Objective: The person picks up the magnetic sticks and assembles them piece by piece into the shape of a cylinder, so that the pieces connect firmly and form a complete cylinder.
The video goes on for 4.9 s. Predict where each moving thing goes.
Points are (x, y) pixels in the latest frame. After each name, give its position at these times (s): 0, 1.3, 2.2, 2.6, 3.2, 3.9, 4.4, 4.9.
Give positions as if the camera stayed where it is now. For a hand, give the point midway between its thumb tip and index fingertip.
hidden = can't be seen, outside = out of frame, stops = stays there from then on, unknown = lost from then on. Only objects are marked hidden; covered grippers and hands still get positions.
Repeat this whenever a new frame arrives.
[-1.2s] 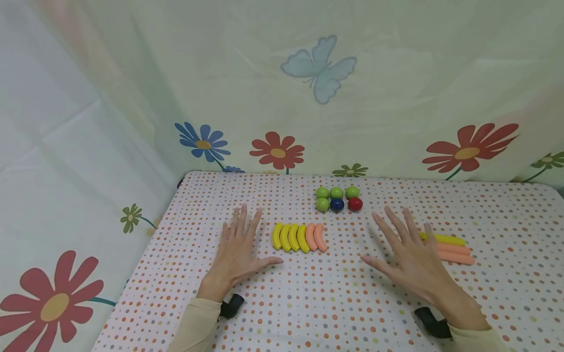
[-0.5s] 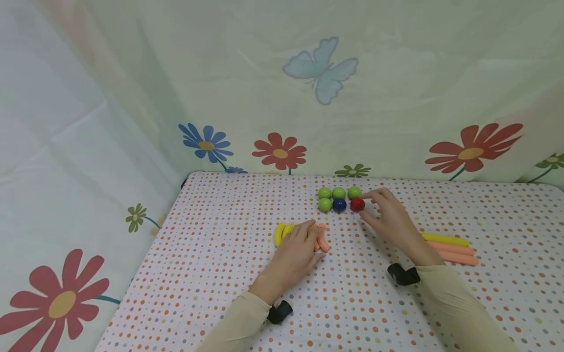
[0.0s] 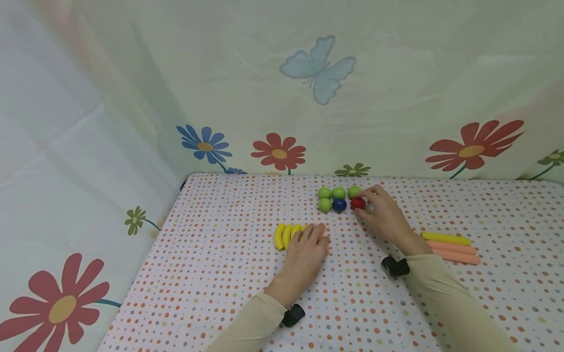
red ball: (358, 204) (367, 212) (343, 232) (339, 233) (365, 242) (388, 254) (385, 251) (374, 240)
dark blue ball: (339, 205) (339, 205) (339, 205) (339, 205) (339, 205) (337, 221) (335, 233) (329, 237)
curved pink stick: (327, 241) (305, 227) (323, 234) (324, 233) (343, 239) (364, 248) (362, 243) (353, 231)
curved yellow stick: (303, 228) hidden (283, 235) stops
row of curved yellow sticks: (285, 236) (267, 236) stops
left hand: (339, 246) (320, 235) (333, 237) (332, 238) (347, 227) (356, 213) (349, 233) (343, 237)
right hand: (369, 205) (375, 215) (351, 235) (347, 236) (371, 246) (392, 256) (388, 252) (381, 241)

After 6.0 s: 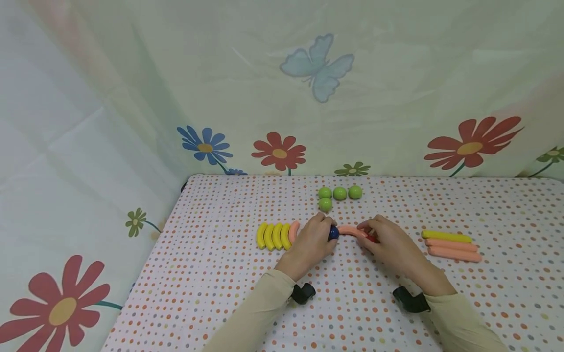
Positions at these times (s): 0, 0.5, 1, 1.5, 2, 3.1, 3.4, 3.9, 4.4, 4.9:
red ball: (372, 237) (369, 252) (374, 254) (373, 254) (373, 255) hidden hidden (381, 260) (396, 267) (390, 262)
dark blue ball: (333, 233) (332, 233) (340, 229) (340, 228) (340, 229) (339, 228) (339, 228) (348, 232) (361, 236) (362, 228)
green ball: (325, 204) (325, 204) (325, 204) (325, 204) (325, 204) (325, 204) (325, 204) (326, 204) (331, 212) (323, 227)
curved pink stick: (352, 230) (350, 232) (359, 231) (358, 231) (359, 232) (356, 231) (356, 231) (365, 237) (381, 242) (380, 236)
curved pink stick: (293, 232) (303, 232) (312, 233) (322, 234) (329, 232) (329, 231) (328, 231) (329, 240) (341, 242) (342, 230)
left hand: (348, 232) (321, 225) (321, 230) (332, 236) (340, 232) (340, 233) (340, 232) (337, 208) (346, 213) (342, 228)
right hand: (370, 235) (362, 236) (369, 235) (371, 236) (369, 235) (350, 229) (363, 230) (373, 238) (389, 243) (391, 236)

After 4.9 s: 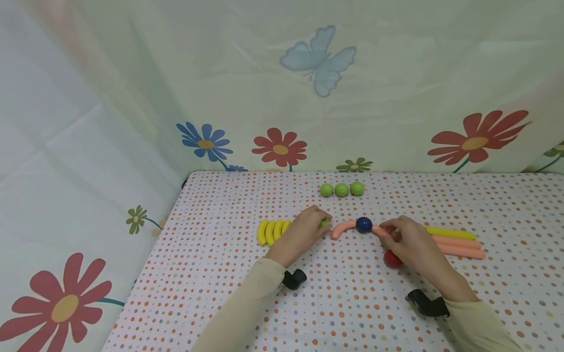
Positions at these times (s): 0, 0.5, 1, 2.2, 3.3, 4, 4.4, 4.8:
red ball: (392, 259) (379, 255) (377, 256) (376, 257) (371, 263) (371, 264) (370, 268) (361, 265)
green ball: (324, 224) (324, 229) (326, 224) (324, 224) (334, 217) stops
curved pink stick: (382, 233) (377, 228) (375, 231) (376, 233) (382, 251) (382, 242) (382, 240) hidden
curved pink stick: (343, 227) (342, 214) (341, 215) (342, 215) (355, 215) stops
curved yellow stick: (285, 226) (285, 226) (285, 226) hidden (322, 227) stops
left hand: (343, 225) (339, 229) (341, 224) (311, 225) (331, 229) (335, 225) stops
right hand: (393, 234) (390, 230) (388, 232) (372, 221) (385, 229) (380, 243) (373, 272) (368, 270)

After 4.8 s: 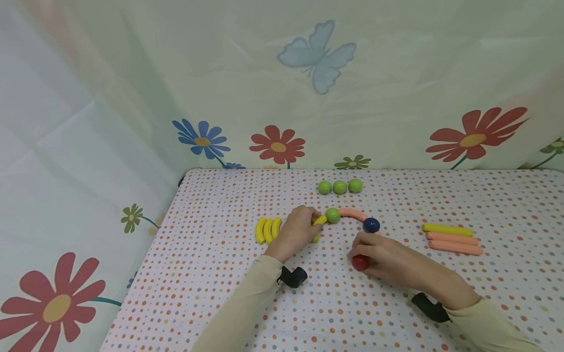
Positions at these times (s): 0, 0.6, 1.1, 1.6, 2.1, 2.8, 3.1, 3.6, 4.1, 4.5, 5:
red ball: (360, 262) (320, 252) (317, 247) stops
dark blue ball: (371, 225) (363, 240) (360, 244) (357, 248) stops
curved pink stick: (352, 213) (353, 222) (352, 223) hidden hidden (352, 229) stops
right hand: (366, 267) (330, 254) (330, 248) (346, 216) (343, 220) (353, 220) (365, 255) (366, 258) (391, 244) (449, 226) (445, 223)

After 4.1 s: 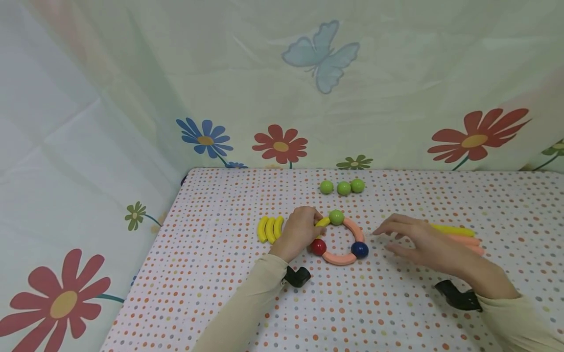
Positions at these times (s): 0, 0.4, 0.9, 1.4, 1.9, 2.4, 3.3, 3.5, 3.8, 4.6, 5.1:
straight yellow stick: (452, 231) (442, 228) (444, 222) (369, 215) (337, 200) stops
straight pink stick: (462, 240) (462, 240) (462, 240) (462, 240) (462, 240) (462, 240) (462, 240) (462, 240) (462, 240) (462, 240) (449, 233)
right hand: (392, 243) (450, 226) (446, 224) (377, 218) (348, 198) (349, 199) (352, 201) (350, 202) (350, 203) (442, 224) (459, 232)

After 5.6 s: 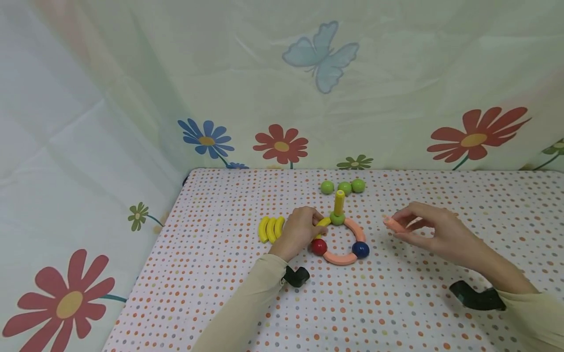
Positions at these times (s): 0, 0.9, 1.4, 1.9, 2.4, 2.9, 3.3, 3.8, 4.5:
straight pink stick: (397, 227) (365, 235) stops
straight pink stick: (457, 247) (457, 247) (457, 247) (455, 246) (453, 246) (409, 211) (343, 196) (313, 229) (316, 234)
right hand: (407, 230) (375, 236) (387, 233) (448, 239) (459, 246) (412, 214) (353, 201) (322, 229) (327, 233)

